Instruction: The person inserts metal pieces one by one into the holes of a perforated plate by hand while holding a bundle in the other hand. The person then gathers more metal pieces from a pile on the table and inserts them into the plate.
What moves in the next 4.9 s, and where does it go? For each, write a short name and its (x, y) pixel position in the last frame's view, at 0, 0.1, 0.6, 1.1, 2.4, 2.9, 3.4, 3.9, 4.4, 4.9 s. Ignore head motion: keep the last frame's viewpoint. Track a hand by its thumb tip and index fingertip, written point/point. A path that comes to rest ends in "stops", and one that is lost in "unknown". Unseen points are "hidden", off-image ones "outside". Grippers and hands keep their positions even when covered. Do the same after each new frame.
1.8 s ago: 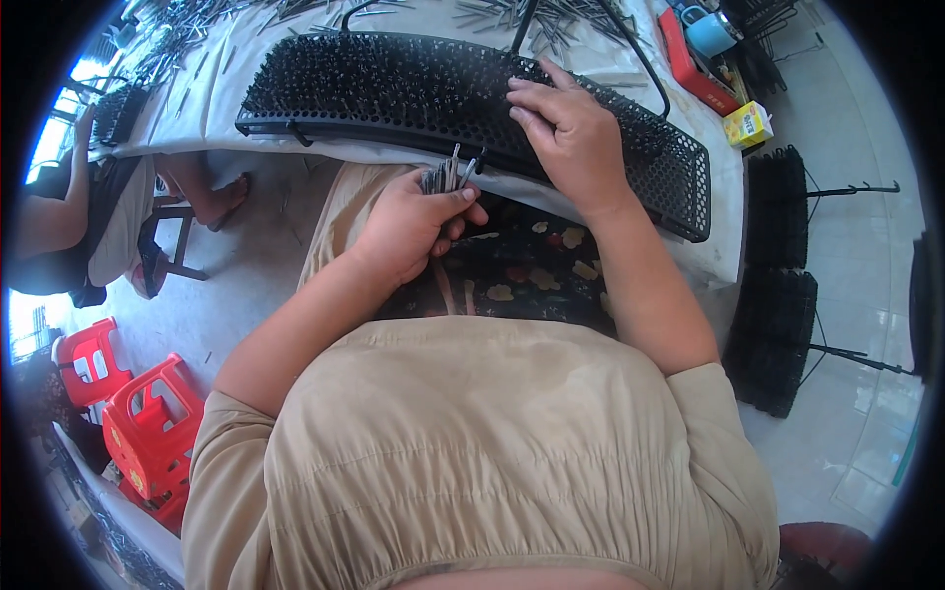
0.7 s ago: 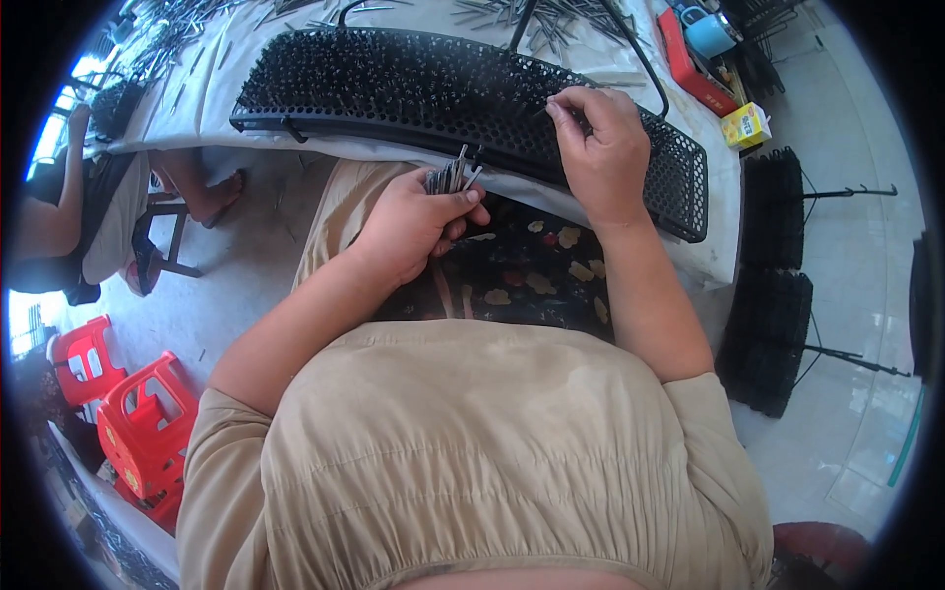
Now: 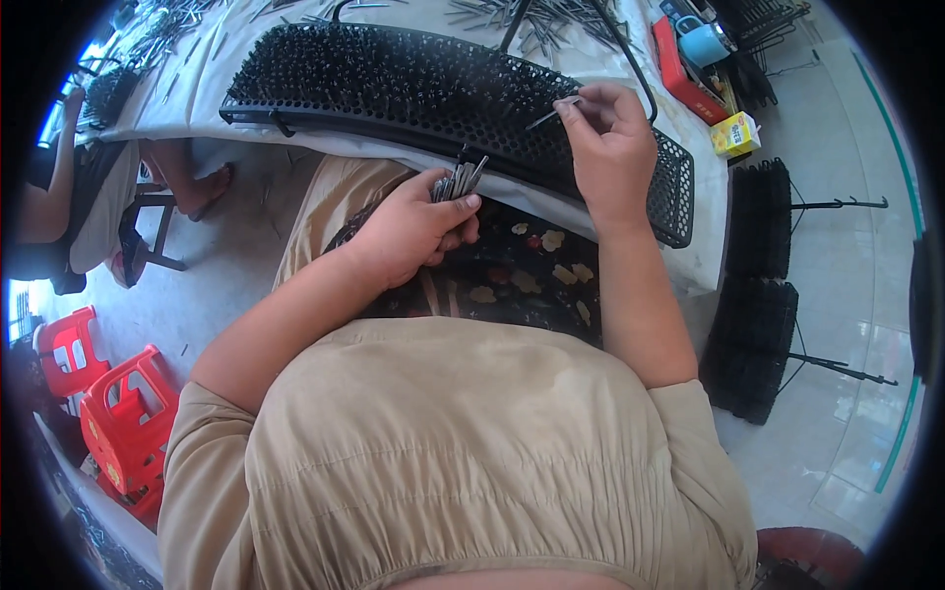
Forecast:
bundle of thin metal pieces: (458, 181) (460, 185) (451, 178) (450, 185) (458, 189) (450, 192) (451, 194) (451, 194) (453, 194) (472, 213)
thin metal piece: hidden hidden (481, 165) (570, 107) hidden hidden hidden hidden hidden hidden
left hand: (478, 200)/(479, 202) (478, 201)/(478, 203) (472, 193)/(477, 190) (471, 201)/(477, 200) (477, 198)/(489, 195) (469, 200)/(479, 204) (472, 204)/(478, 208) (471, 206)/(475, 208) (474, 203)/(482, 203) (496, 227)/(502, 231)
right hand: (560, 105)/(568, 102) (563, 105)/(574, 102) (496, 163)/(502, 139) (569, 111)/(584, 100) (496, 180)/(492, 162) (590, 125)/(599, 120) (592, 133)/(595, 127) (578, 131)/(574, 118) (585, 143)/(584, 128) (492, 214)/(484, 200)

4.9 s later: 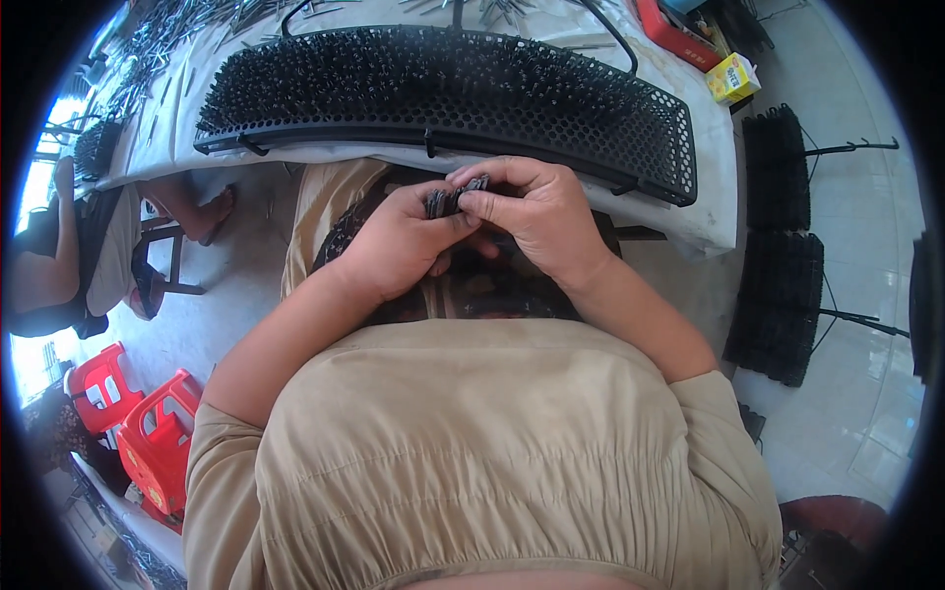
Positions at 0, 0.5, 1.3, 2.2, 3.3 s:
right hand: (468, 196)/(459, 184) (485, 171)/(484, 137) (583, 97)/(591, 82) (587, 98)/(598, 82) (597, 99)/(607, 89)

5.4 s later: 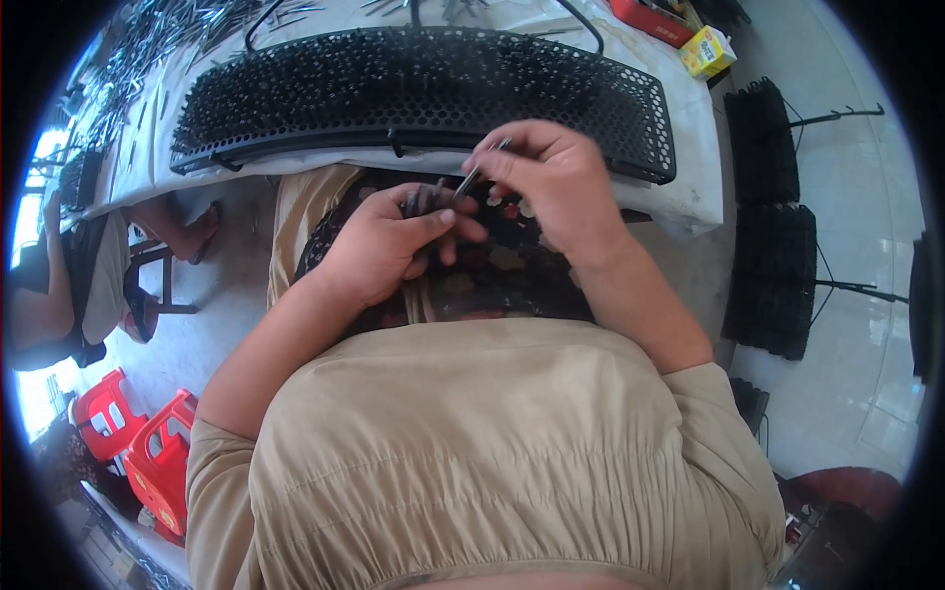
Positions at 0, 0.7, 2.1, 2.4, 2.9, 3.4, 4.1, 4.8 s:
bundle of thin metal pieces: (425, 201) (424, 203) (421, 203) (420, 203) (414, 203) (399, 186) (371, 212) (376, 211)
thin metal piece: (475, 173) (598, 102) hidden hidden hidden hidden hidden hidden
left hand: (453, 217)/(471, 210) (447, 219)/(465, 213) (446, 223)/(462, 214) (444, 223)/(462, 211) (439, 223)/(452, 211) (421, 196)/(432, 188) (399, 207)/(407, 193) (402, 207)/(408, 191)
right hand: (483, 158)/(478, 147) (604, 104)/(605, 95) (588, 100)/(590, 89) (578, 97)/(581, 85) (419, 213)/(406, 185) (409, 167)/(401, 146) (395, 69)/(388, 50) (396, 72)/(389, 53)

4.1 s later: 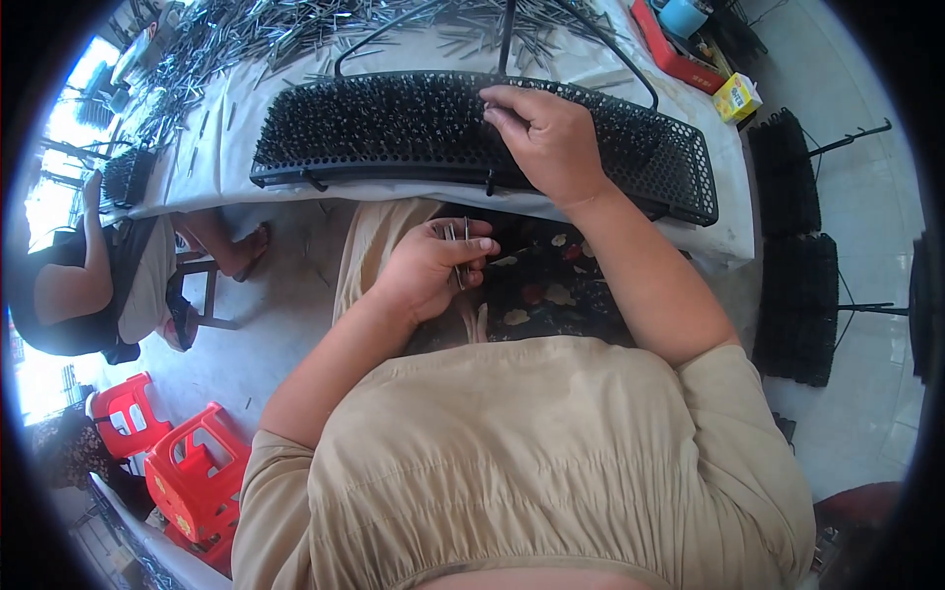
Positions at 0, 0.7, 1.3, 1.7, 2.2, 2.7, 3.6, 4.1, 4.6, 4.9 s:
right hand: (493, 114)/(487, 96) (494, 117)/(488, 99) (499, 118)/(492, 97) (506, 117)/(502, 98) (508, 121)/(503, 99) (522, 121)/(513, 91) (513, 126)/(507, 102) (536, 138)/(543, 118) (525, 128)/(536, 118) (524, 120)/(523, 112)

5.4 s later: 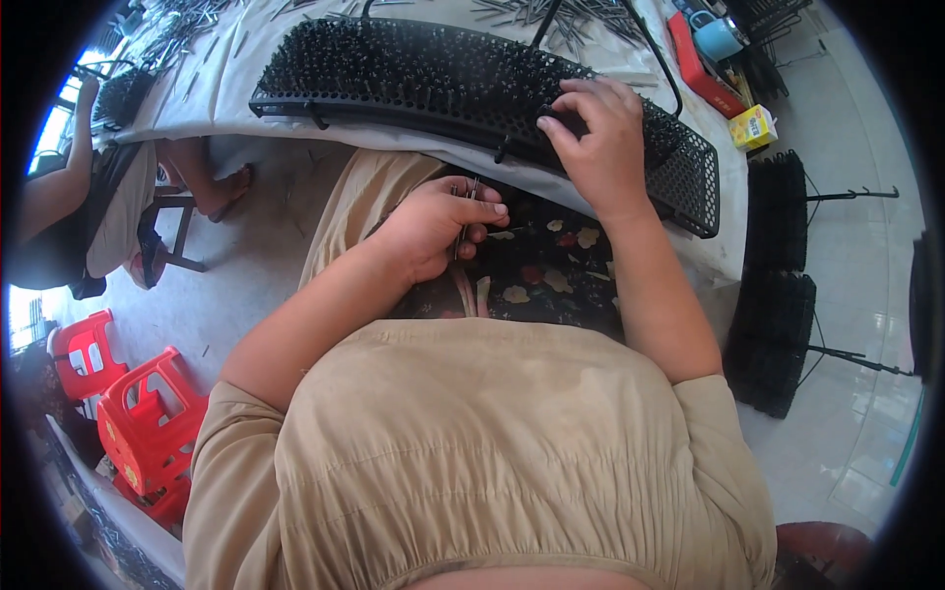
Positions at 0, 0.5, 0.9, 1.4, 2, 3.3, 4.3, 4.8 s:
bundle of thin metal pieces: (465, 208) (462, 210) (464, 210) (466, 211) (473, 196) (489, 229) hidden hidden
left hand: (500, 206)/(495, 202) (496, 206)/(494, 199) (498, 205)/(495, 201) (500, 206)/(496, 203) (491, 201)/(506, 196) (511, 255)/(519, 224) (510, 250)/(511, 216) (506, 247)/(513, 213)
right hand: (552, 117)/(562, 112) (576, 93)/(582, 88) (584, 97)/(588, 86) (595, 109)/(599, 104) (561, 123)/(560, 115) (499, 218)/(496, 210) (590, 121)/(595, 113) (588, 117)/(591, 109)

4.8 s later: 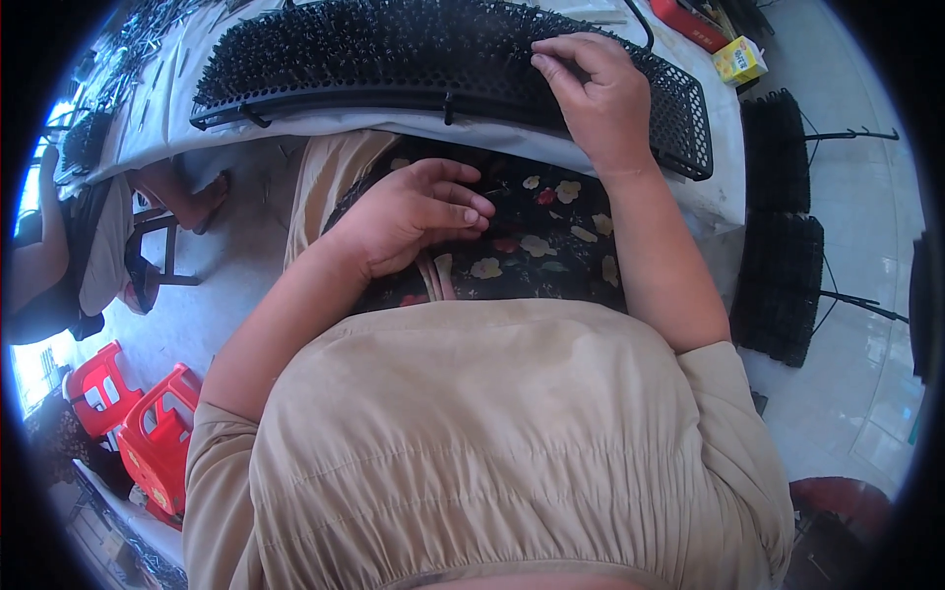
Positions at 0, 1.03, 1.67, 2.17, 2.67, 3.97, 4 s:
right hand: (541, 58)/(544, 49) (538, 47)/(550, 44) (551, 51)/(557, 32) (567, 56)/(576, 37) (555, 72)/(557, 61) (691, 134)/(694, 132) (687, 137)/(691, 134)

